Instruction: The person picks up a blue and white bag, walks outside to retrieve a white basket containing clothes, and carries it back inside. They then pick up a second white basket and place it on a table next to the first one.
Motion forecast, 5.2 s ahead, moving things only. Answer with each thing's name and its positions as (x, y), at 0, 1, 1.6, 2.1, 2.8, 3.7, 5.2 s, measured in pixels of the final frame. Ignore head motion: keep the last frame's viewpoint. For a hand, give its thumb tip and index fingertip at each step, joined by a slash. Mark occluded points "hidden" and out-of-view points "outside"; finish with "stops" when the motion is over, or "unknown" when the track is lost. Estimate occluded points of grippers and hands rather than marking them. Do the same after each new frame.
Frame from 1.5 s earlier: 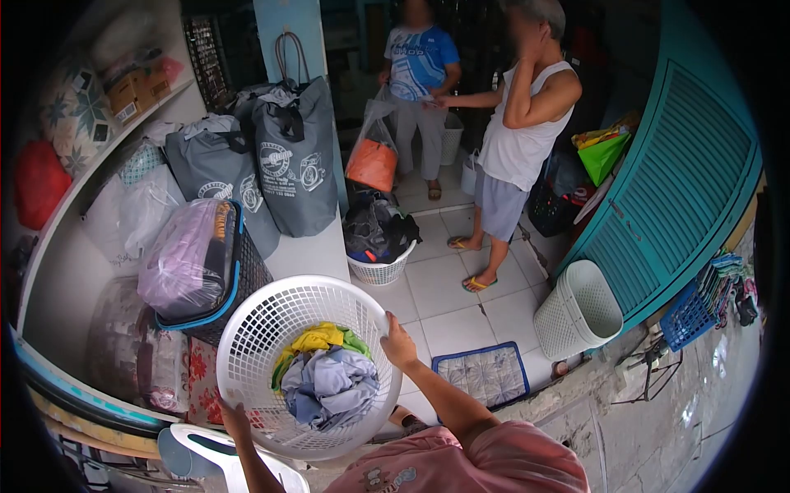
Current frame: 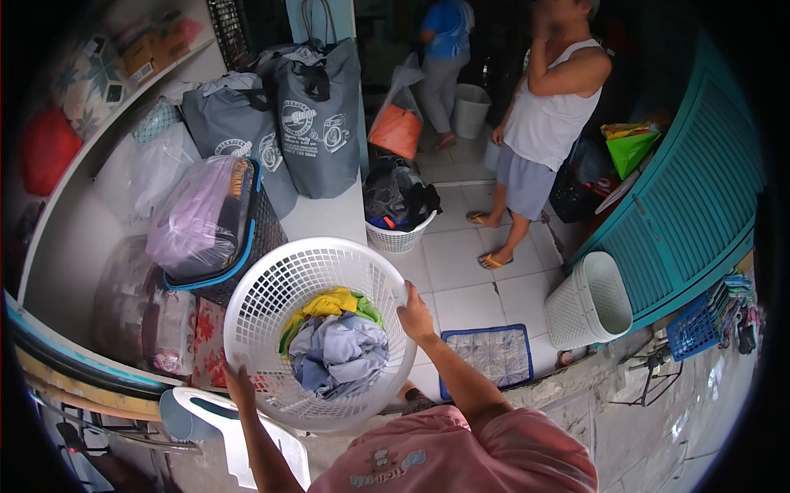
left hand: (242, 367)/(227, 361) (241, 368)/(225, 360) (242, 368)/(225, 361) (241, 368)/(225, 361) (245, 374)/(223, 357) (288, 343)/(280, 325) (549, 281)/(547, 282)
right hand: (402, 309)/(411, 282) (402, 309)/(411, 283) (403, 308)/(411, 282) (402, 308)/(411, 282) (400, 309)/(411, 283) (398, 296)/(404, 285) (606, 338)/(597, 345)

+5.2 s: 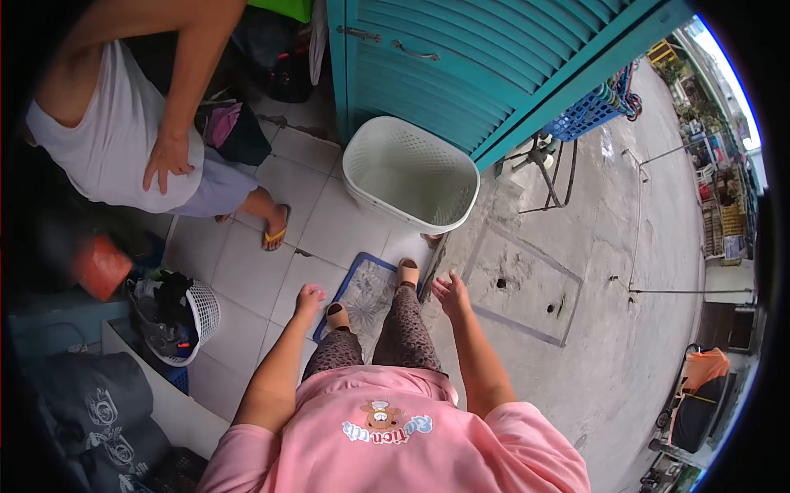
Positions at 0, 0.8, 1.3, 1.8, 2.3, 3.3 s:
empty rectangular white laundry basket: (410, 176) (407, 179) (406, 177) (410, 168) (411, 140) (258, 360)
left hand: (319, 291)/(320, 285) (425, 234)/(419, 235) (425, 228)/(416, 231) (422, 232)/(416, 231) (327, 312)/(324, 308) (219, 459)/(214, 459)
right hand: (453, 270)/(449, 272) (450, 225)/(451, 226) (451, 224)/(453, 223) (462, 215)/(463, 214) (506, 182)/(498, 182) (245, 355)/(249, 344)

